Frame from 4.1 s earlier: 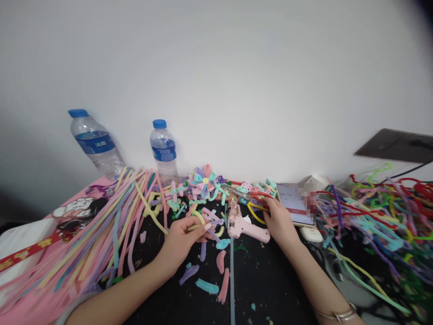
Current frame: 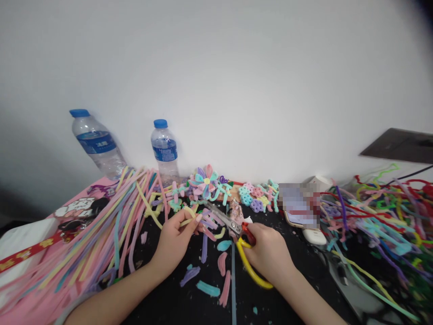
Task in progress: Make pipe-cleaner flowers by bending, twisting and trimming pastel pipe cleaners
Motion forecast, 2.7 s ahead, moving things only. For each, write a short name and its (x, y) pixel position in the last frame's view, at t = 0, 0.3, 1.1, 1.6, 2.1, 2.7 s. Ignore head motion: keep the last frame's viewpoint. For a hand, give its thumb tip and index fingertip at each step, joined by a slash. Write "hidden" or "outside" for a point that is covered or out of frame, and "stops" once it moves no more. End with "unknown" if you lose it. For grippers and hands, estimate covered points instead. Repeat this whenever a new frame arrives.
scissors with red and yellow handles: (240, 233) (249, 220) (256, 200) (250, 205) stops
small bunch of short yellow and pastel pipe cleaners: (197, 220) (198, 221) (203, 223) (208, 230) (215, 236) (217, 253)
left hand: (200, 216)/(197, 228) (201, 216)/(198, 228) (206, 223)/(208, 237) (213, 231)/(215, 231) (210, 233)/(223, 233) (220, 246)/(219, 252)
right hand: (248, 239)/(250, 242) (250, 225)/(258, 228) (268, 210)/(262, 197) (226, 247)/(224, 240) (229, 242)/(233, 259) (228, 245)/(232, 263)

